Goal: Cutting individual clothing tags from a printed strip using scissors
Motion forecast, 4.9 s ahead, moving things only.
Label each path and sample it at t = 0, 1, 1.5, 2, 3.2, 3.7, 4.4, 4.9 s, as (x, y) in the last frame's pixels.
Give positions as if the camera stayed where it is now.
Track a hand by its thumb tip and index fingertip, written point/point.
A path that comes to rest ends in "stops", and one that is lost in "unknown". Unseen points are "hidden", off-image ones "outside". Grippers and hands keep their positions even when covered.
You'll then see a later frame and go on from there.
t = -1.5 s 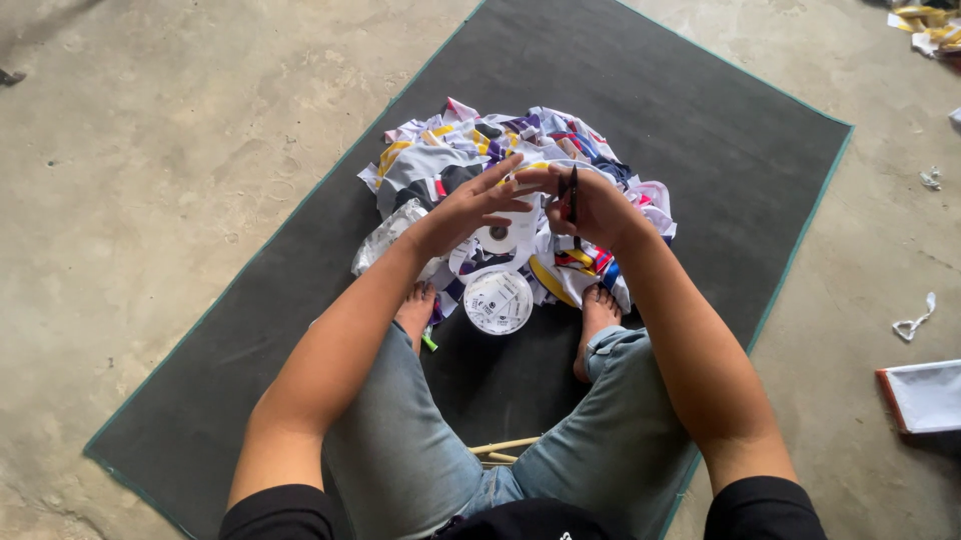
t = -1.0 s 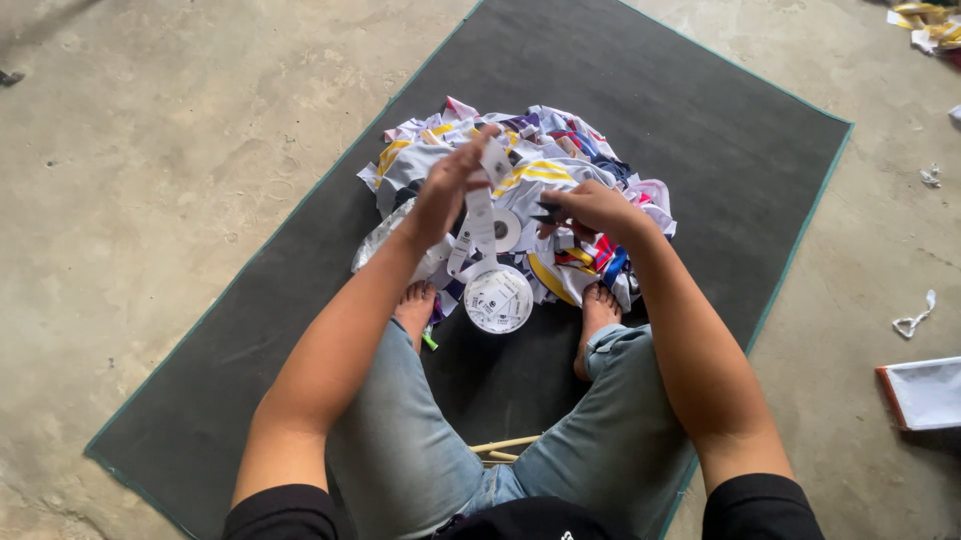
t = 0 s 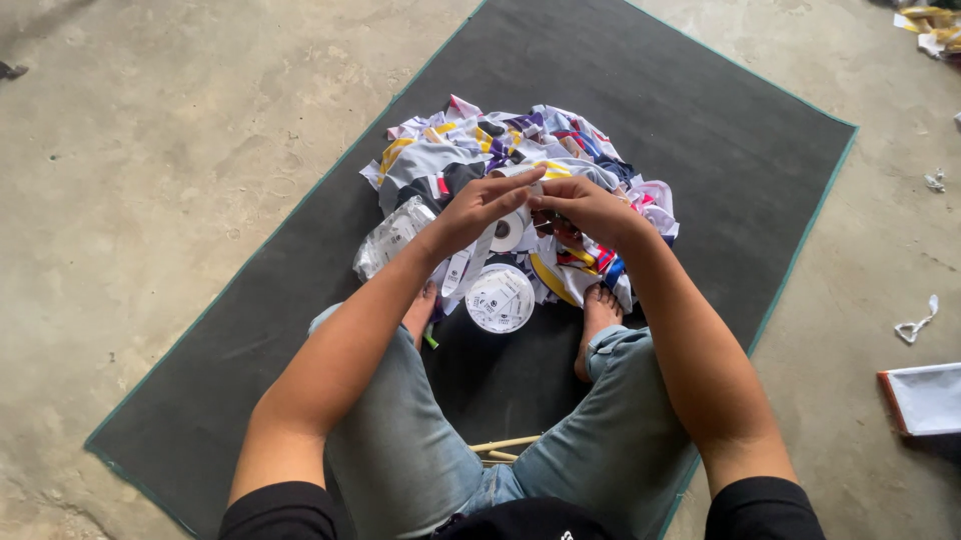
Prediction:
black thread snips: (553, 225) (592, 232) (547, 222) (563, 237) (599, 211) stops
white printed label strip: (508, 202) (501, 226) (515, 202) (505, 191) (535, 250) (542, 255) (545, 255) (549, 250)
left hand: (527, 191)/(550, 165) (460, 153)/(460, 134) (518, 195)/(533, 166) (468, 166)/(470, 159) (434, 156)/(448, 115) (461, 174)/(454, 193) (473, 177)/(478, 195) (490, 249)/(494, 252)
right hand: (534, 202)/(529, 212) (598, 219)/(599, 214) (524, 194)/(511, 198) (529, 211)/(520, 225) (600, 199)/(597, 201) stops

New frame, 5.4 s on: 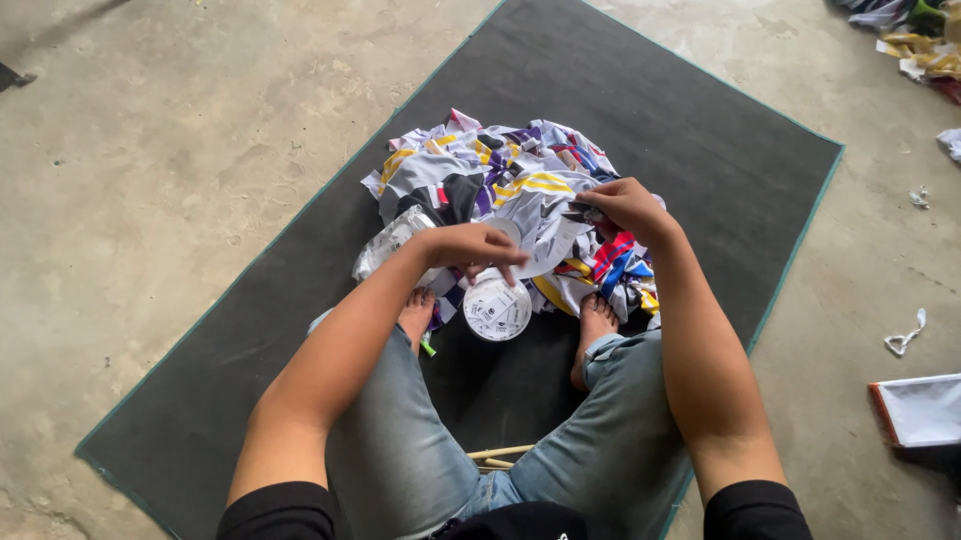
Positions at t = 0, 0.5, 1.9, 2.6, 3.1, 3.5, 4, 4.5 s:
black thread snips: (589, 214) (577, 189) (582, 177) (565, 194) stops
white printed label strip: (550, 249) (526, 209) (522, 208) (530, 214) stops
left hand: (529, 258)/(525, 268) (534, 155)/(525, 147) (530, 208)/(534, 146) (539, 222)/(541, 153) stops
right hand: (582, 200)/(577, 203) (554, 164)/(541, 171) (569, 184)/(583, 190) (571, 183)/(567, 171) stops

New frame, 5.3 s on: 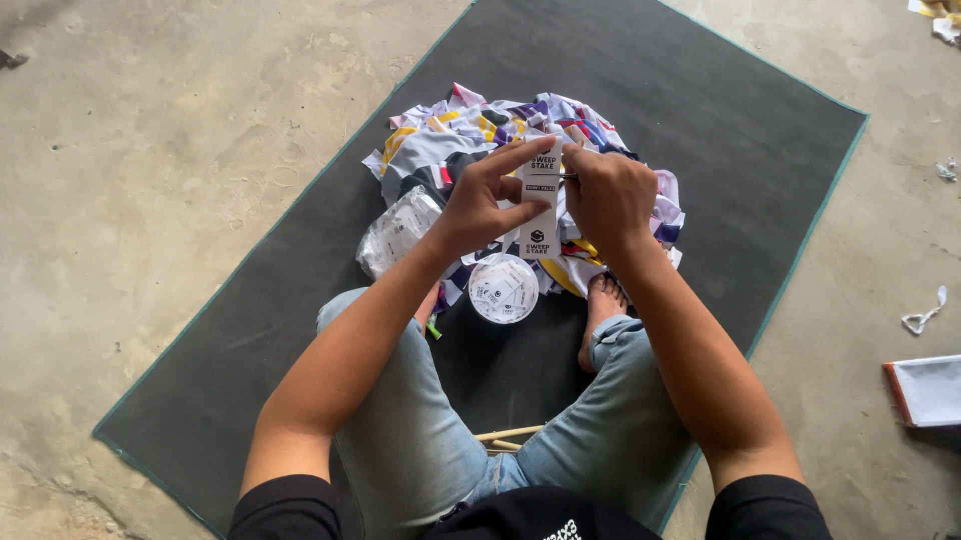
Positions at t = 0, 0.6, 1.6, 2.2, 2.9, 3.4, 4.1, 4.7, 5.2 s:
black thread snips: (568, 177) (567, 176) (566, 178) (566, 180) (568, 176) (562, 179) (559, 180) (594, 160) (597, 161)
white printed label strip: (539, 199) (539, 200) (540, 201) (539, 201) (540, 200) (541, 203) (542, 202) (539, 163) (532, 158)
right hand: (574, 164)/(572, 168) (573, 168)/(570, 166) (573, 169)/(568, 159) (574, 174)/(568, 156) (578, 167)/(572, 145) (570, 164)/(567, 147) (570, 169)/(563, 151) (555, 182)/(543, 179) (557, 178)/(551, 178)

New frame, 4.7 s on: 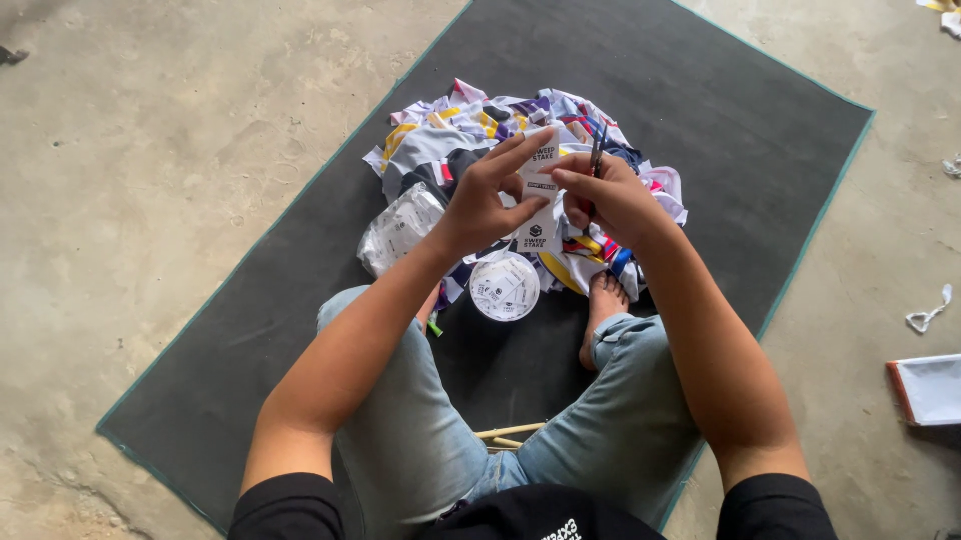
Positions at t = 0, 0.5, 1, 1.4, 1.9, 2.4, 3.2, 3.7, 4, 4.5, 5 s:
black thread snips: (596, 156) (599, 157) (618, 163) (563, 195) (512, 244) (537, 271) (509, 253) (569, 70) (559, 127) (598, 116) (660, 117)
white printed label strip: (541, 159) (534, 154) (522, 178) (518, 183) (472, 216) (449, 213) (448, 229) (498, 130) (502, 136) (532, 155) (546, 176)
small white clothing tags: (539, 195) (544, 179) (604, 188) (563, 231) (522, 275) (519, 285) hidden hidden hidden hidden hidden
left hand: (546, 204)/(550, 129) (542, 195)/(543, 123) (519, 178)/(537, 146) (525, 177)/(535, 157) (491, 137)/(492, 122) (471, 113)/(478, 104) (477, 130)/(480, 119) (499, 148)/(512, 133) (506, 140)/(516, 120) (522, 194)/(535, 193) (468, 251)/(487, 258)
right hand: (557, 178)/(545, 175) (558, 174)/(552, 174) (613, 180)/(617, 177) (569, 205)/(570, 203) (516, 254)/(520, 253) (529, 285)/(528, 289) (503, 248)/(503, 245) (545, 64)/(527, 55) (527, 140)/(518, 128) (568, 104)/(538, 101) (633, 104)/(610, 91)

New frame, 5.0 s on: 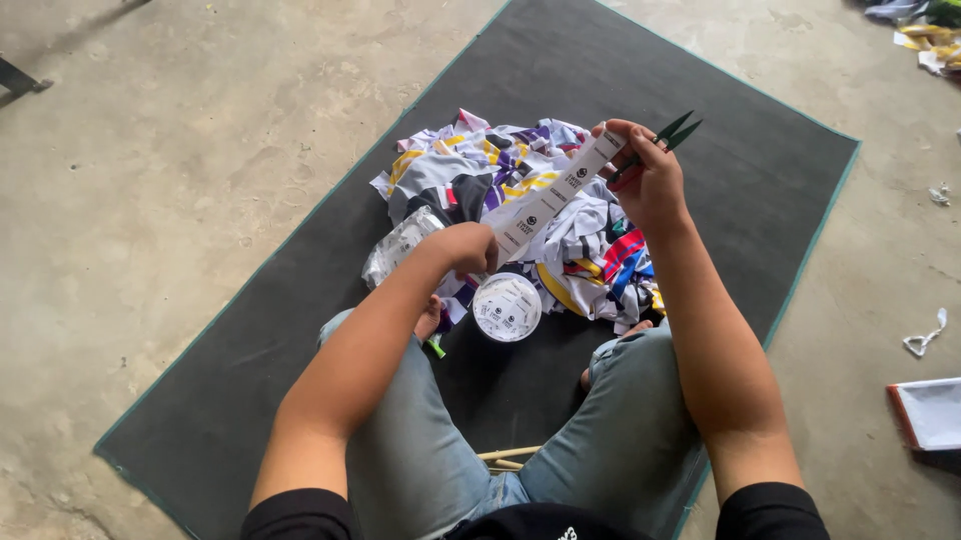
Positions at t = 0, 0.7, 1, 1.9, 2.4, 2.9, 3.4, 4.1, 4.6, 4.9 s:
black thread snips: (661, 144) (618, 160) (596, 168) (576, 160) (589, 155) (615, 154) (605, 177) (618, 180) (573, 165) (559, 163)
white printed label strip: (553, 198) (511, 208) (532, 237) (541, 193) (546, 197) (554, 201) (551, 220) (555, 209) (512, 185) (501, 189)
left hand: (477, 269)/(495, 277) (401, 289)/(423, 295) (392, 306)/(402, 303) (539, 220)/(533, 211) (543, 213)/(543, 209) (538, 240)/(533, 240) (527, 237)/(529, 233) (528, 213)/(532, 207) (521, 171)/(517, 165) (512, 161)/(509, 159)
right hand: (635, 132)/(613, 120) (589, 152)/(573, 155) (573, 179)/(563, 179) (551, 172)/(540, 168) (560, 167)/(547, 157) (589, 153)/(578, 146) (593, 175)/(581, 175) (611, 181)/(599, 182) (538, 169)/(535, 167) (525, 174)/(519, 155)

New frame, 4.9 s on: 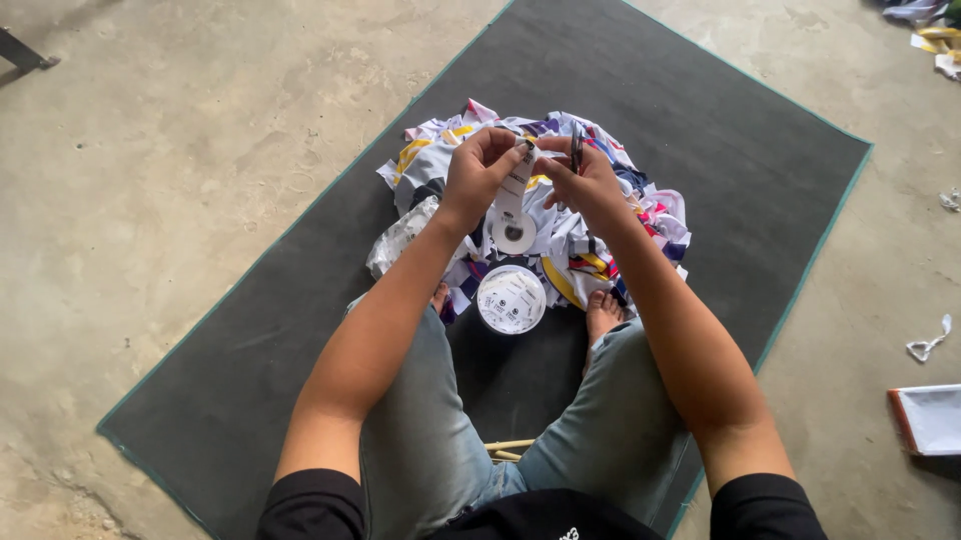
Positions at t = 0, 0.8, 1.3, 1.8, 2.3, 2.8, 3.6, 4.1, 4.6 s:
black thread snips: (575, 152) (580, 158) (577, 164) (550, 167) (557, 172) (555, 178) (552, 166) stops
white printed label strip: (515, 175) (525, 165) (530, 166) (525, 176) (527, 181) (525, 180) (527, 175) (538, 176) (540, 180)
left hand: (528, 148)/(524, 145) (534, 160)/(515, 128) (536, 166)/(547, 145) (534, 161)/(538, 137) (538, 162)/(543, 153) (537, 159)/(538, 157) (536, 142)/(544, 150) (533, 149)/(545, 151) (530, 153)/(544, 152)
right hand: (540, 161)/(534, 142) (537, 181)/(548, 134) (542, 184)/(547, 142) (541, 180)/(528, 184) (535, 195)/(531, 196) (530, 204)/(524, 193) (550, 170)/(543, 180) (559, 169)/(551, 165) (562, 168)/(554, 164)

